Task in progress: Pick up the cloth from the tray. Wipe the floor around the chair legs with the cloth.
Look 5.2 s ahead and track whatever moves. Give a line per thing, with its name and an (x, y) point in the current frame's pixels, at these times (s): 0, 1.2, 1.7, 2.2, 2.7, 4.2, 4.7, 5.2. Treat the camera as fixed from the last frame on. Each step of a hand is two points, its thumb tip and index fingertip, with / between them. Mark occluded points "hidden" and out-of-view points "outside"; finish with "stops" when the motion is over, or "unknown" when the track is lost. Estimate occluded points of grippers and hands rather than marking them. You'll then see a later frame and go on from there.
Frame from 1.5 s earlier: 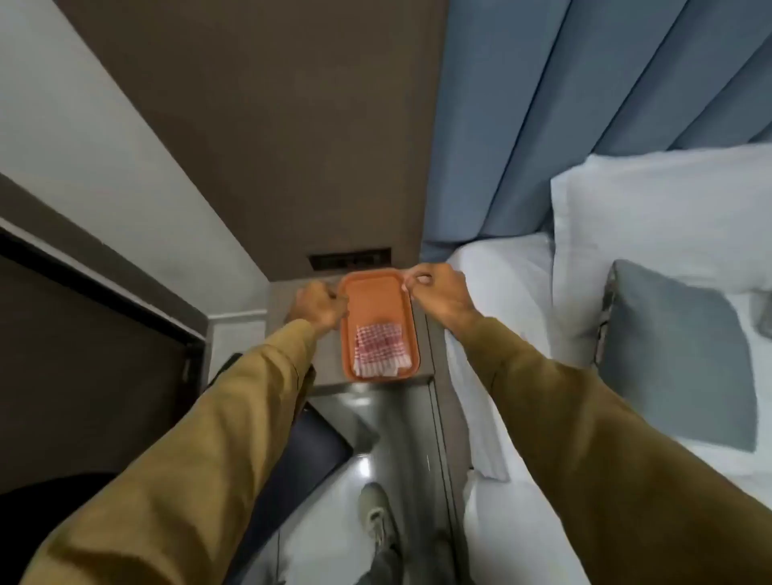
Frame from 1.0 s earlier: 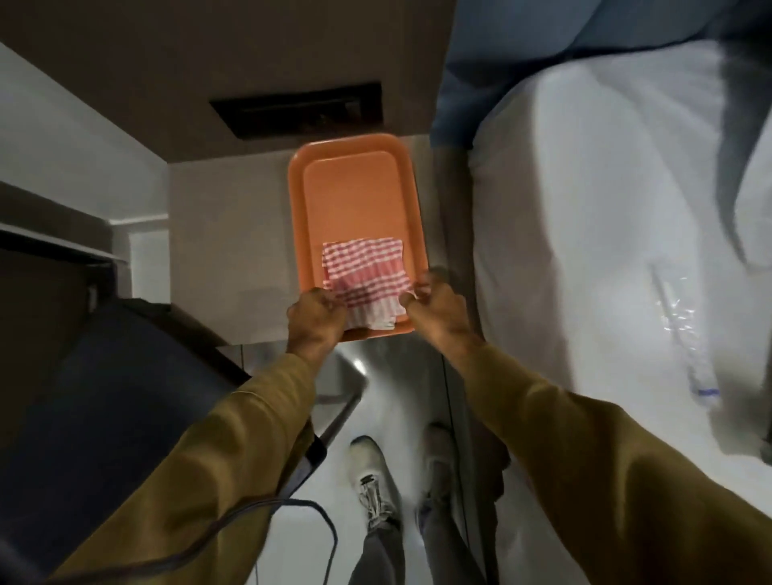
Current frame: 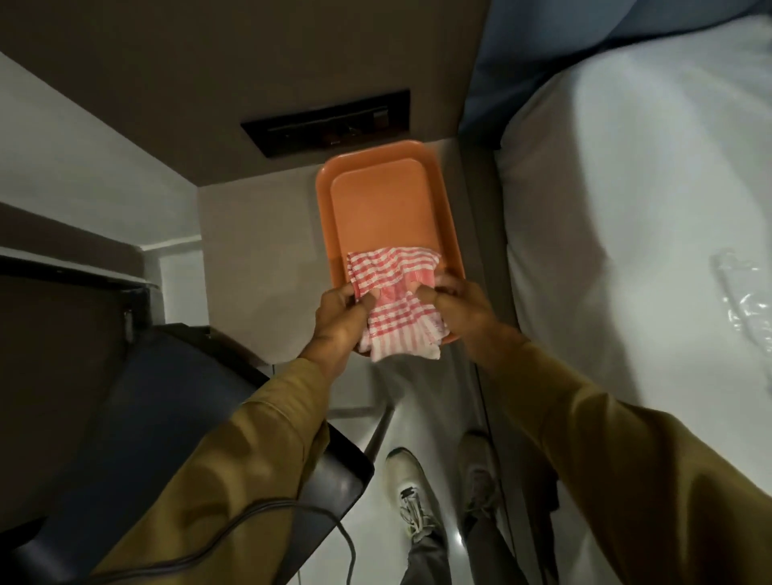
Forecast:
red and white checkered cloth: (397, 300) outside outside outside outside outside outside outside
left hand: (375, 291)/(377, 288) outside outside/(285, 576) outside/(294, 577) outside/(290, 565) outside/(295, 549) stops
right hand: (416, 292)/(419, 289) outside outside outside outside outside outside outside

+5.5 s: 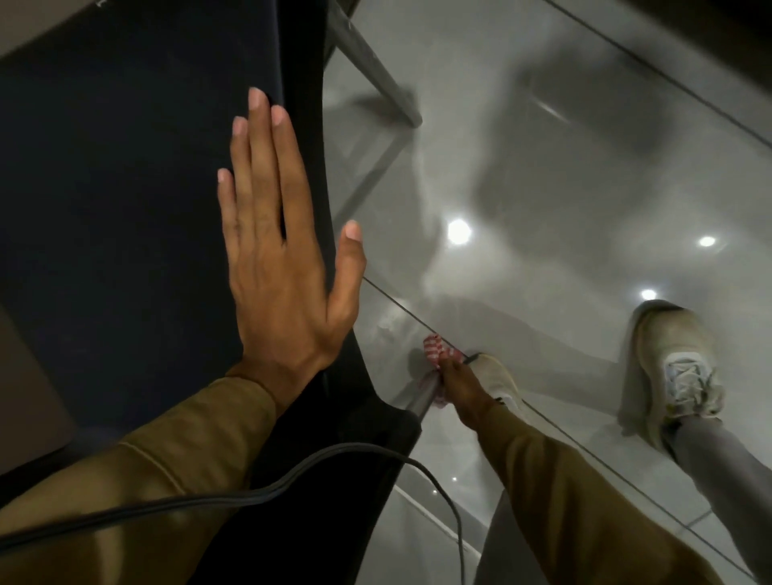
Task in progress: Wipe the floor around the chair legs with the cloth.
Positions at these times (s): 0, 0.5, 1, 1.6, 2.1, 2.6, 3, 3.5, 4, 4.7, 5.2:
red and white checkered cloth: (439, 358) (417, 392) (423, 382) (458, 340) outside (360, 52) (362, 45) (351, 20) (377, 36) (368, 43) outside
left hand: (336, 208)/(257, 126) (338, 212)/(256, 117) (337, 214)/(255, 108) (287, 93)/outside outside outside outside outside outside outside outside
right hand: (434, 349)/(429, 356) (426, 405)/(400, 410) (427, 381)/(407, 397) (475, 334)/(436, 348) outside (363, 21)/(361, 59) (371, 19)/(357, 63) (367, 25)/(338, 30) (380, 28)/(355, 53) (368, 24)/(363, 56) outside/(332, 21)

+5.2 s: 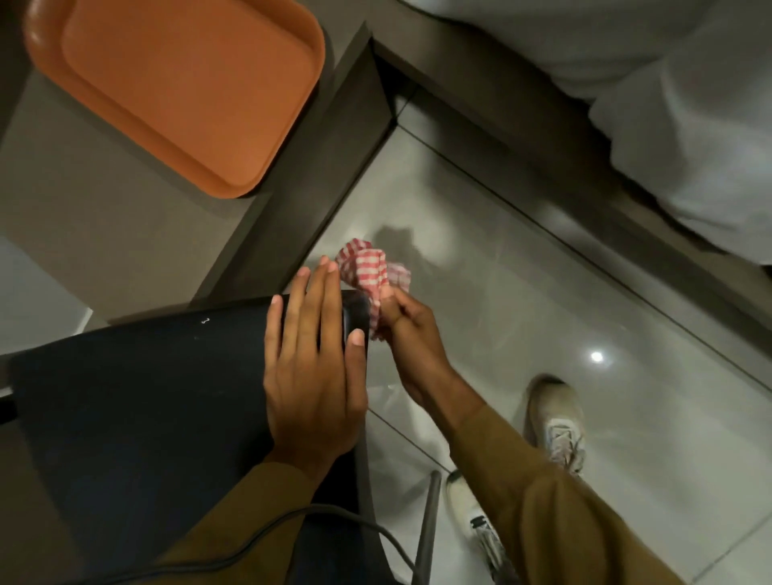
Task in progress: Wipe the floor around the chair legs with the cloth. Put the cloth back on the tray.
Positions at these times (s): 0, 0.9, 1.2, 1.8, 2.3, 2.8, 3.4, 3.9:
red and white checkered cloth: (372, 275) (385, 274) (381, 275) (435, 263) (354, 136) (230, 92) (189, 67) (203, 73)
left hand: (347, 325)/(323, 267) (346, 328)/(324, 268) (350, 328)/(329, 267) (335, 238)/(335, 221) (258, 189)/(308, 196) (203, 146)/(205, 145) (204, 108)/(170, 124) (242, 129)/(188, 109)
right hand: (384, 288)/(364, 289) (392, 274)/(383, 279) (390, 278)/(381, 276) (477, 243)/(444, 247) outside/(366, 46) (246, 27)/(286, 49) (213, 44)/outside (244, 67)/(253, 37)

